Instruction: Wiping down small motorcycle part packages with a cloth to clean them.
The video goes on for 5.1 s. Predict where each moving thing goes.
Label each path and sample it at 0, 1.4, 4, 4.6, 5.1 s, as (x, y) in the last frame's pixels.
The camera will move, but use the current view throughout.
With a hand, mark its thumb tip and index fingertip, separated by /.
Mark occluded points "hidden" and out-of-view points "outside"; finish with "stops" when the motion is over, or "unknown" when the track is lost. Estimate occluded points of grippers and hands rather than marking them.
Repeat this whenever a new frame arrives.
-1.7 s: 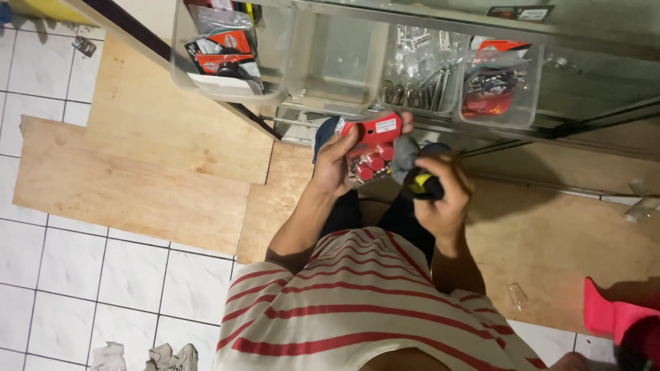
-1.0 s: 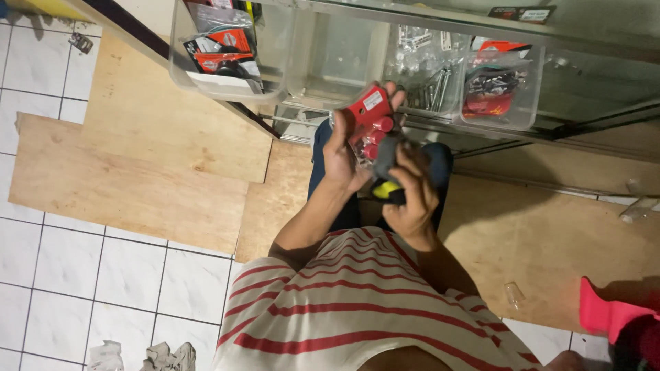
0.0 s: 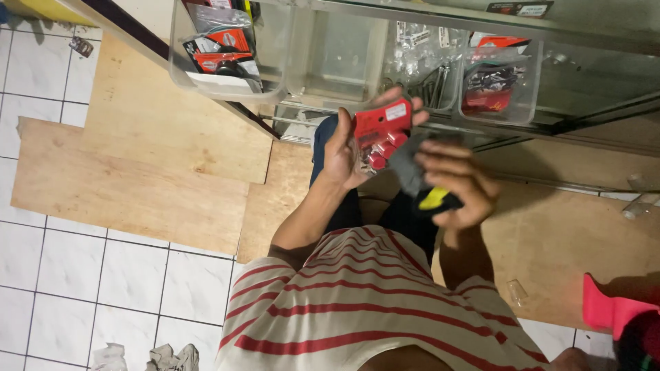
gray cloth with yellow and black patch: (422, 179) (460, 142) (408, 185) (408, 189) (432, 189)
red blister pack of red caps: (381, 134) (393, 160) hidden outside outside
red and clear pack of rollers: (489, 89) (489, 89) (489, 89) (488, 65) (412, 84)
left hand: (336, 109)/(397, 87) (398, 161)/(415, 132) outside (465, 67)/(481, 45) (396, 85)/(400, 72)
right hand: (434, 225)/(425, 179) (471, 145)/(468, 127) (416, 189)/(414, 176) (415, 199)/(415, 183) (438, 198)/(443, 179)

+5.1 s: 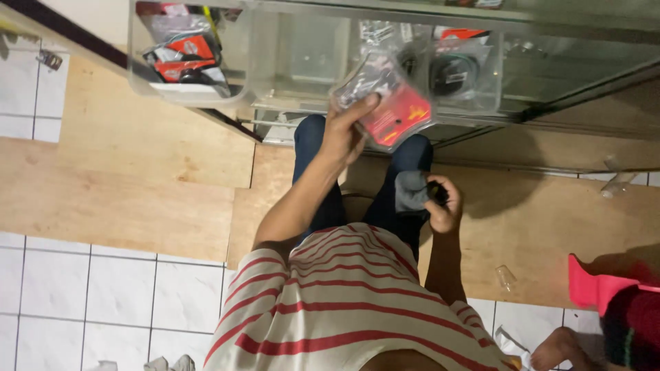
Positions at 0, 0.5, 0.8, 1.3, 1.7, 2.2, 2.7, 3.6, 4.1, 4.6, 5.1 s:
gray cloth with yellow and black patch: (418, 193) (380, 154) (372, 191) (363, 189) (357, 168) (373, 142) (398, 151) (364, 187) (354, 181) (366, 167) (389, 157)
red and clear pack of rollers: (384, 101) (338, 124) (341, 123) (349, 127) (348, 122) (352, 135) (370, 149) (367, 134) (371, 135) (391, 127) (370, 150)
left hand: (370, 98)/(373, 84) (279, 140)/(350, 96) (278, 124)/(350, 91) (290, 115)/(362, 95) (292, 113)/(366, 81) (308, 116)/(377, 94) (327, 123)/(389, 108) (317, 113)/(382, 99) (327, 118)/(386, 104) (351, 123)/(399, 123) (335, 127)/(389, 107)
right hand: (424, 201)/(427, 182) (392, 165)/(392, 148) (384, 196)/(376, 172) (378, 193)/(365, 173) (378, 182)/(363, 157) (393, 164)/(381, 138) (403, 163)/(400, 137) (379, 198)/(363, 172) (374, 196)/(362, 168) (381, 178)/(372, 159) (397, 175)/(392, 150)

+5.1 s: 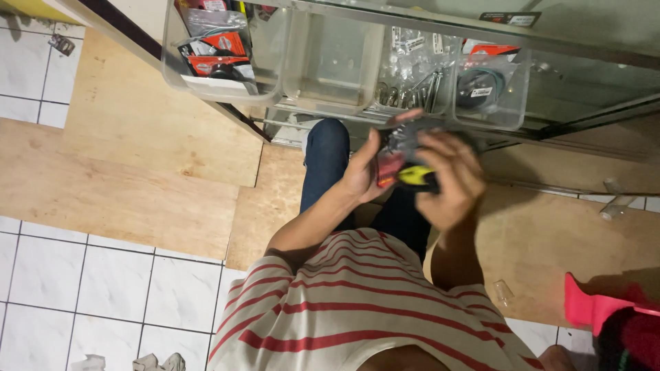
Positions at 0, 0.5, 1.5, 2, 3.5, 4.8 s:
gray cloth with yellow and black patch: (419, 160) (424, 173) (417, 199) (389, 202) (414, 154) (398, 179)
red and clear pack of rollers: (395, 153) (392, 149) (393, 151) (394, 148) (391, 152) (379, 139)
left hand: (366, 126)/(418, 113) (364, 136)/(414, 109) (356, 141)/(414, 115) (347, 137)/(414, 117) (362, 128)/(414, 113) (336, 142)/(391, 100)
right hand: (424, 178)/(424, 152) (428, 183)/(425, 163) (425, 205)/(419, 179) (408, 214)/(398, 191) (422, 167)/(420, 148) (412, 189)/(407, 170)

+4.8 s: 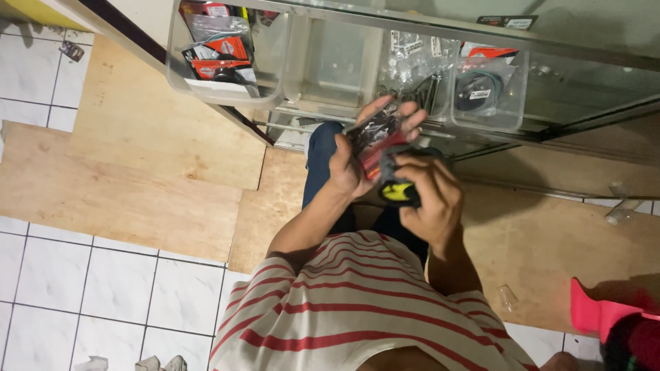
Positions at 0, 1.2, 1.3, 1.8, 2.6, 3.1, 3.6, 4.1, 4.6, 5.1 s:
gray cloth with yellow and black patch: (397, 178) (403, 154) (378, 174) (427, 183) (380, 185) (382, 168) (407, 145) (424, 162) (391, 214) (370, 194)
red and clear pack of rollers: (377, 138) (380, 146) (383, 133) (411, 135) (359, 116) (368, 120) (372, 135) (375, 137) (379, 133) (379, 128)
left hand: (335, 141)/(390, 99) (336, 140)/(405, 107) (326, 124)/(396, 99) (373, 150)/(379, 96) (355, 124)/(368, 91) (326, 122)/(383, 93) (338, 120)/(392, 106) (324, 121)/(394, 108) (327, 115)/(396, 102) (326, 117)/(400, 111)
right hand: (411, 188)/(406, 169) (409, 172)/(410, 146) (391, 185)/(386, 160) (434, 165)/(457, 138) (384, 191)/(387, 174) (388, 188)/(378, 167) (415, 169)/(414, 138) (413, 174)/(420, 159) (407, 237)/(393, 204) (367, 231)/(359, 212)

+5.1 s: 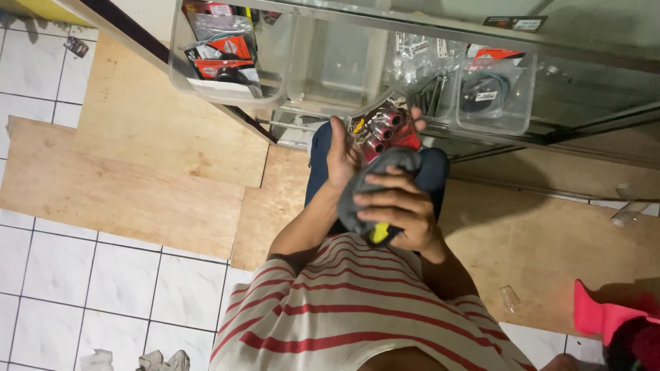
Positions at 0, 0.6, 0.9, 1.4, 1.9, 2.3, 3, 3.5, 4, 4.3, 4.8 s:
gray cloth with yellow and black patch: (373, 194) (392, 169) (386, 220) (395, 175) (405, 150) (444, 176) (437, 189) (395, 222) (379, 216) (427, 182) (424, 209)
red and clear pack of rollers: (384, 127) (390, 131) (398, 142) (399, 133) (390, 119) (383, 135) (377, 146) (379, 144) (383, 146) stops
left hand: (330, 116)/(405, 110) (341, 131)/(410, 132) (343, 125)/(415, 115) (356, 127)/(412, 126) (359, 129)/(405, 123) (362, 123)/(405, 107) (357, 142)/(401, 110) (349, 136)/(401, 112) (355, 137)/(406, 118) stops
right hand: (370, 231)/(363, 211) (388, 201)/(374, 182) (423, 245)/(395, 212) (391, 203)/(384, 183) (396, 176)/(394, 160) (450, 209)/(441, 173) (437, 240)/(431, 196) (430, 263)/(402, 229) (403, 262)/(380, 234) (429, 232)/(424, 195) (452, 240)/(429, 228)

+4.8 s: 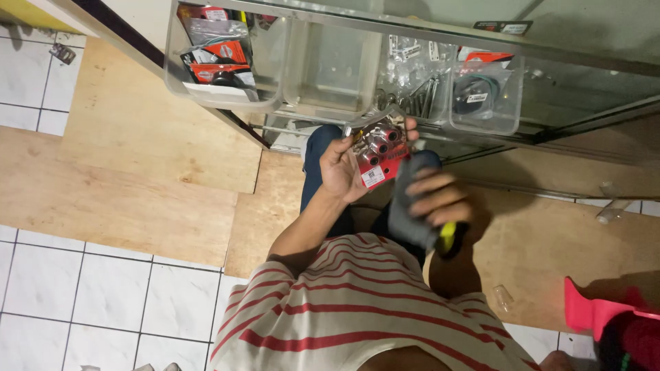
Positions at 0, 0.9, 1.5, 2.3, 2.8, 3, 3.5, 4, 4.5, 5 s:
gray cloth with yellow and black patch: (421, 204) (387, 217) (375, 187) (368, 218) (353, 224) (373, 210) (374, 210) (367, 199) (374, 188) (390, 188)
red and clear pack of rollers: (377, 147) (374, 170) (354, 166) (366, 171) (363, 171) (360, 171) (358, 168) (358, 167) (358, 169) (360, 172)
left hand: (349, 137)/(401, 117) (346, 170)/(389, 147) (323, 161)/(353, 138) (343, 163)/(368, 141) (339, 161)/(364, 140) (335, 161)/(362, 139) (334, 161)/(360, 137) (334, 162)/(360, 142) stops
right hand: (450, 234)/(426, 224) (402, 252)/(390, 220) (375, 200)/(372, 190) (378, 248)/(370, 228) (357, 251)/(352, 232) (381, 239)/(374, 221) (386, 219)/(382, 210) (366, 213)/(363, 204) (370, 200)/(372, 191) (379, 200)/(386, 188)

